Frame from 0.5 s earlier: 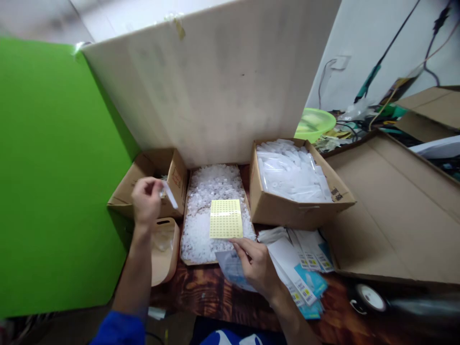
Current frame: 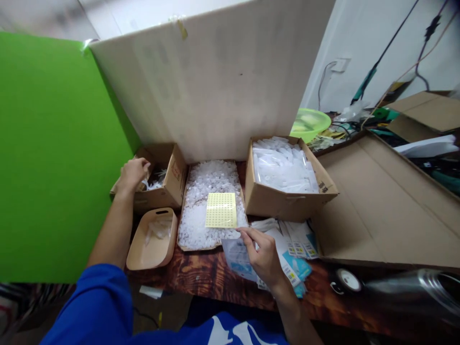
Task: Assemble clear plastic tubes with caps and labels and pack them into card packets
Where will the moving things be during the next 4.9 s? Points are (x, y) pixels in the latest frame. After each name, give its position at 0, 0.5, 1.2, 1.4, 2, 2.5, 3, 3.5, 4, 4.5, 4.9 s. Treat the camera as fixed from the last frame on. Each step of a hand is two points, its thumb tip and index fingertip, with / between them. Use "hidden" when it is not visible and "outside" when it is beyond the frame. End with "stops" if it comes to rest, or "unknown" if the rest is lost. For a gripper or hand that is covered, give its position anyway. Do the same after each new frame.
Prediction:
white and teal card packet: (239, 258) (239, 265) (215, 248) (215, 253) (237, 271) (231, 273) (230, 273) (230, 275) (230, 276) (232, 278) (226, 288)
left hand: (153, 169)/(153, 172) (160, 161)/(155, 165) (216, 260)/(216, 243) (209, 257)/(209, 244) (219, 272)/(225, 271) (223, 297)/(224, 299) (223, 298)/(221, 296) (220, 294)/(221, 303) (221, 292)/(222, 307) (209, 287)/(214, 300) (220, 302)/(224, 309)
right hand: (243, 233)/(234, 232) (241, 238)/(233, 238) (220, 273)/(217, 243) (233, 256)/(232, 238) (250, 270)/(247, 272) (251, 298)/(247, 304) (248, 301)/(246, 306) (248, 300)/(246, 307) (247, 299)/(246, 308) (249, 301)/(249, 308) (253, 303)/(250, 311)

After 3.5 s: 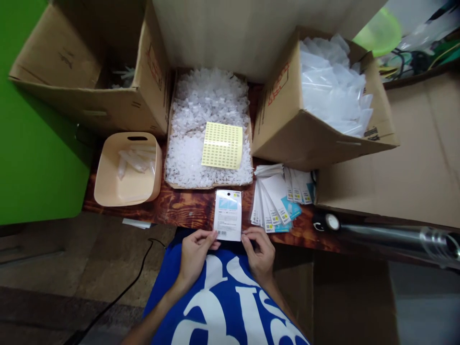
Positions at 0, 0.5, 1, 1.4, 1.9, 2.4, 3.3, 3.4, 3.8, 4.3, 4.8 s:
white and teal card packet: (228, 215) (228, 215) (229, 217) (223, 226) (226, 230) (232, 222) (248, 218) (251, 221) (432, 322) hidden hidden
left hand: (219, 232)/(217, 236) (218, 230)/(217, 238) (206, 225)/(208, 233) (218, 237)/(218, 239) (214, 235)/(215, 245) (213, 245)/(232, 236) (226, 234)/(253, 231) (224, 230)/(249, 228) (240, 222)/(237, 210) (237, 182)/(235, 186) (232, 181)/(240, 185)
right hand: (245, 236)/(243, 241) (244, 235)/(243, 241) (245, 236)/(245, 241) (251, 239)/(246, 243) (240, 235)/(242, 242) (245, 227)/(242, 232) (257, 227)/(250, 230) (261, 229)/(253, 231) outside/(382, 329) (393, 213)/(363, 221) (336, 134)/(340, 135)

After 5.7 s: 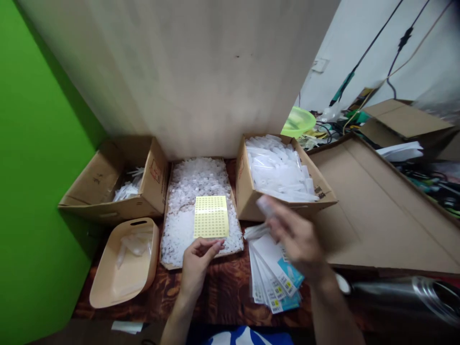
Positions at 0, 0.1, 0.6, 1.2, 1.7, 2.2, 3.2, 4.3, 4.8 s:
clear plastic tube: (266, 208) (234, 241) (226, 246) (219, 243) (232, 230) (241, 230) (223, 243) (259, 257) (309, 264)
left hand: (219, 244)/(218, 244) (219, 243)/(218, 243) (216, 243)/(215, 242) (211, 237)/(213, 240) (189, 208)/(192, 207) (192, 207)/(195, 211) (211, 250)/(212, 246) (246, 263)/(253, 255) (254, 255)/(249, 258)
right hand: (269, 219)/(260, 201) (249, 243)/(234, 231) (237, 253)/(226, 245) (225, 245)/(219, 243) (237, 232)/(231, 228) (243, 234)/(236, 228) (225, 244)/(223, 248) (267, 257)/(267, 266) (308, 265)/(302, 255)

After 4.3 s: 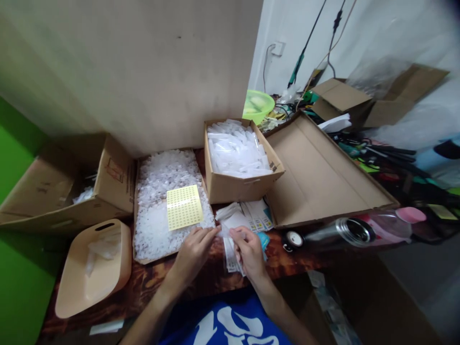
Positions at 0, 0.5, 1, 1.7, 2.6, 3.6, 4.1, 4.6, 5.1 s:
white and teal card packet: (243, 228) (237, 236) (201, 275) (64, 339) (110, 291) (169, 267) (161, 245) (194, 278) (201, 266)
white adhesive backing strip: hidden hidden (221, 225) (99, 258) (150, 234) (190, 226) (168, 209) (185, 229) (175, 228)
clear plastic tube: (226, 232) (265, 228) (223, 219) hidden hidden hidden hidden hidden hidden
left hand: (214, 239)/(221, 231) (225, 232)/(222, 236) (196, 260)/(193, 259) (58, 337)/(84, 312) (119, 283)/(124, 274) (171, 263)/(171, 254) (162, 246)/(159, 244) (183, 246)/(187, 237) (186, 241)/(192, 240)
right hand: (231, 230)/(233, 238) (264, 229)/(260, 222) (219, 224)/(229, 215) (84, 259)/(83, 258) (125, 251)/(127, 236) (190, 239)/(171, 250) (187, 226)/(185, 221) (187, 239)/(180, 241) (196, 240)/(190, 251)

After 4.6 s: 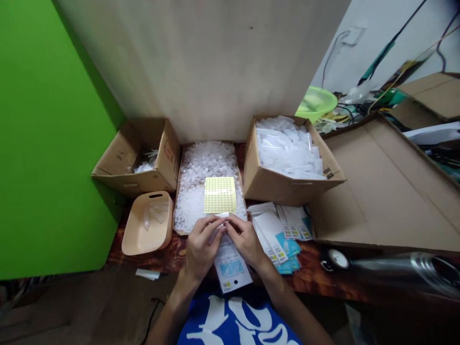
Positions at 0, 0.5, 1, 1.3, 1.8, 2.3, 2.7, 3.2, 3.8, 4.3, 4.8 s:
white and teal card packet: (231, 261) (237, 252) (231, 245) (240, 243) (239, 237) (231, 235) (238, 249) (240, 264) (239, 268) stops
white adhesive backing strip: (220, 216) (212, 212) (204, 209) (115, 137) (125, 167) stops
left hand: (221, 230)/(227, 223) (225, 226)/(230, 227) (191, 194)/(193, 199) (110, 126)/(128, 133) (162, 171)/(166, 165) (223, 237)/(226, 229) (226, 254)/(226, 252) (230, 288)/(229, 287) (231, 292)/(230, 297) (228, 291)/(229, 300) (229, 283)/(229, 298)
right hand: (225, 225)/(218, 225) (232, 229)/(225, 237) (233, 224)/(221, 218) (245, 218)/(237, 211) (255, 215)/(254, 204) (251, 238)/(251, 223) (249, 255)/(248, 258) (253, 290)/(255, 296) (254, 295)/(254, 305) (253, 293)/(253, 304) (251, 289)/(254, 304)

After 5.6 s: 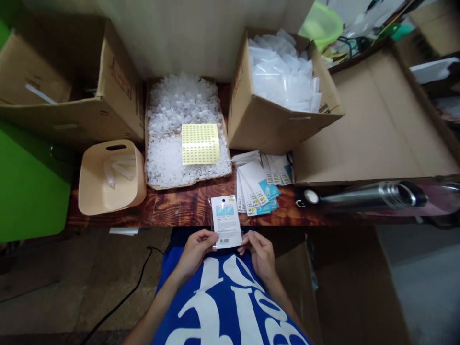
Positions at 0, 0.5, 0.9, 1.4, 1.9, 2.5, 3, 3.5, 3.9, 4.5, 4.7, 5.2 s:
white and teal card packet: (226, 221) (222, 224) (210, 204) (215, 193) (214, 192) (225, 205) outside hidden hidden hidden hidden hidden
clear plastic tube: hidden hidden hidden hidden hidden hidden hidden hidden hidden (318, 59) (324, 100) (244, 167)
left hand: (219, 234)/(217, 239) (208, 227)/(208, 238) (199, 226)/(212, 218) (205, 216)/(229, 210) (207, 218)/(222, 206) (207, 212)/(219, 203) (201, 186)/(206, 186) (210, 168)/(214, 172) (223, 174)/(226, 175) (227, 169)/(230, 173) (223, 167)/(227, 170) (229, 167)/(230, 171)
right hand: (249, 233)/(245, 244) (235, 228)/(237, 236) (224, 206)/(227, 214) (225, 197)/(224, 205) (223, 199)/(219, 211) (230, 203)/(224, 217) outside/(404, 313) (315, 142)/(308, 156) (286, 106)/(275, 108) (303, 66)/(304, 66) (304, 98)/(301, 88) (243, 169)/(238, 164)

